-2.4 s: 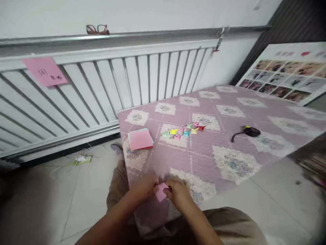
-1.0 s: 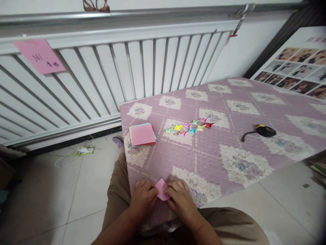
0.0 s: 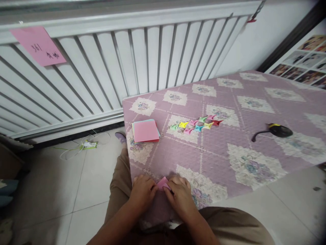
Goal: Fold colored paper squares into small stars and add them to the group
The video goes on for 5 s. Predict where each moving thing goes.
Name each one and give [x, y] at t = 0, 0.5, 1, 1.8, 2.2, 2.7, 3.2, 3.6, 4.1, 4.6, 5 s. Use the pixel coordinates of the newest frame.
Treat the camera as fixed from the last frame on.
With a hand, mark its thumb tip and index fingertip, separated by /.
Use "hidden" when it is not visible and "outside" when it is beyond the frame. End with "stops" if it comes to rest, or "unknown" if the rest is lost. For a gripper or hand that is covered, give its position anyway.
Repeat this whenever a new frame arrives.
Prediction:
left hand: [155, 186]/[154, 189] [156, 184]/[154, 188] [156, 184]/[154, 188] [161, 189]/[162, 189] [159, 189]/[164, 189] [159, 191]/[167, 190] [160, 191]/[166, 190] [160, 192]/[166, 191] [160, 192]/[165, 190] [161, 193]/[166, 190] [159, 189]/[160, 189]
right hand: [166, 185]/[166, 190] [166, 184]/[168, 189] [166, 182]/[168, 189] [166, 185]/[172, 189] [173, 187]/[176, 192] [174, 188]/[176, 193] [174, 186]/[176, 193] [173, 186]/[176, 192] [172, 196]/[167, 184] [170, 210]/[166, 194] [163, 208]/[161, 189]

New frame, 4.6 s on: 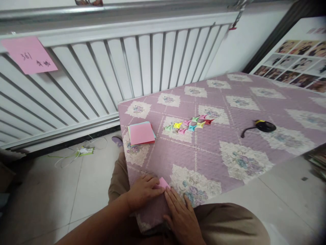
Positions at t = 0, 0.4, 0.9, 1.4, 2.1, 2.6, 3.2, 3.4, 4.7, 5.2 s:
small folded pink paper: [164, 184] [162, 184] [161, 184] [162, 183] [160, 185] [159, 186] [160, 180] [159, 180] [158, 204] [158, 203]
left hand: [159, 193]/[164, 189] [157, 190]/[158, 189] [148, 198]/[154, 190] [156, 199]/[161, 190] [151, 192]/[153, 194] [153, 189]/[155, 188] [154, 190]/[161, 183] [156, 189]/[162, 186] [151, 207]/[151, 211] [157, 211]/[160, 212]
right hand: [169, 210]/[164, 193] [161, 208]/[159, 189] [163, 207]/[161, 190] [165, 208]/[162, 190] [164, 189]/[164, 186] [165, 190]/[161, 186] [166, 183]/[165, 188] [165, 184]/[164, 190] [170, 210]/[161, 215] [163, 210]/[163, 215]

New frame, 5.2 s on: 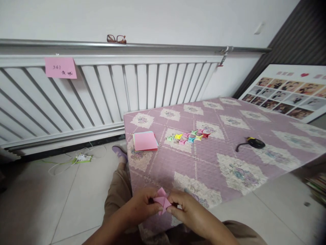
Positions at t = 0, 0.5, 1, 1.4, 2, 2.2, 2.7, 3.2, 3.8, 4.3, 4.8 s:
small folded pink paper: [162, 201] [164, 194] [165, 194] [165, 196] [167, 199] [167, 199] [166, 197] [165, 195] [167, 199] [166, 194] [165, 195]
left hand: [162, 208]/[165, 210] [166, 198]/[163, 184] [168, 201]/[167, 206] [168, 204]/[166, 211] [168, 208]/[169, 215] [168, 209]/[169, 212] [162, 201]/[157, 207] [160, 195]/[156, 201] [163, 200]/[163, 201] [160, 192]/[160, 192] [160, 192]/[161, 190]
right hand: [168, 207]/[168, 212] [167, 193]/[173, 205] [169, 191]/[171, 201] [168, 190]/[172, 199] [168, 189]/[173, 194] [167, 189]/[167, 189] [172, 187]/[173, 197] [173, 189]/[173, 200] [170, 190]/[171, 196] [170, 193]/[169, 194] [170, 193]/[171, 194]

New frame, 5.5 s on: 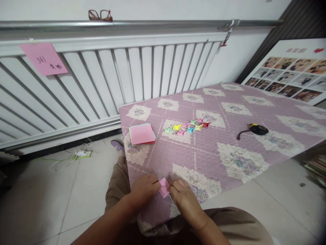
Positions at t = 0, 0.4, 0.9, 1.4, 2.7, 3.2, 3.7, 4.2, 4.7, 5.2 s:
left hand: [157, 186]/[157, 189] [156, 189]/[155, 192] [158, 193]/[161, 190] [158, 197]/[161, 190] [158, 188]/[159, 183] [160, 189]/[160, 188] [162, 191]/[160, 194] [156, 195]/[158, 198] [158, 191]/[157, 195] [159, 190]/[156, 193]
right hand: [168, 189]/[169, 193] [169, 191]/[166, 191] [171, 193]/[165, 189] [165, 202]/[159, 191] [168, 188]/[169, 186] [167, 189]/[166, 187] [168, 190]/[168, 194] [171, 197]/[169, 199] [169, 190]/[171, 195] [168, 189]/[172, 196]

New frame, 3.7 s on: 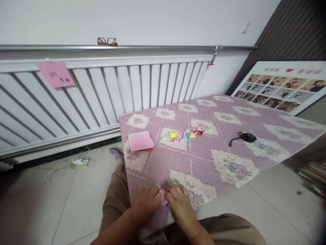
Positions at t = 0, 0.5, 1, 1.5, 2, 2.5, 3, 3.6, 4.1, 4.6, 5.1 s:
left hand: [160, 195]/[158, 199] [154, 200]/[156, 204] [156, 196]/[155, 201] [157, 195]/[154, 199] [157, 195]/[154, 198] [159, 196]/[162, 196] [160, 201]/[162, 199] [158, 206]/[163, 200] [151, 207]/[157, 200] [151, 207]/[156, 200] [153, 202]/[155, 201]
right hand: [165, 194]/[165, 198] [168, 202]/[167, 203] [167, 194]/[168, 200] [166, 194]/[169, 201] [166, 194]/[169, 202] [167, 194]/[169, 201] [169, 207]/[165, 199] [164, 211]/[163, 200] [164, 217]/[161, 201] [165, 215]/[164, 201] [166, 203]/[163, 195]

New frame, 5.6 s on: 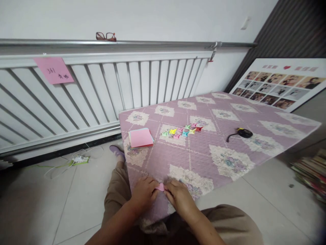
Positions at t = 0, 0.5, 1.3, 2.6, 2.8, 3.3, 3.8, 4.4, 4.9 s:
small folded pink paper: [160, 187] [160, 182] [160, 192] [162, 202] [161, 199] [159, 198] [161, 201] [165, 201] [164, 194]
left hand: [157, 189]/[159, 188] [158, 184]/[160, 185] [157, 189]/[155, 196] [159, 199]/[156, 202] [158, 193]/[157, 201] [157, 190]/[153, 199] [161, 198]/[162, 185] [165, 204]/[159, 205] [169, 199]/[164, 189]
right hand: [166, 190]/[164, 190] [163, 183]/[165, 191] [162, 187]/[164, 196] [164, 198]/[167, 203] [164, 197]/[164, 202] [166, 202]/[156, 200] [165, 207]/[161, 211] [167, 198]/[170, 206] [166, 192]/[170, 195]

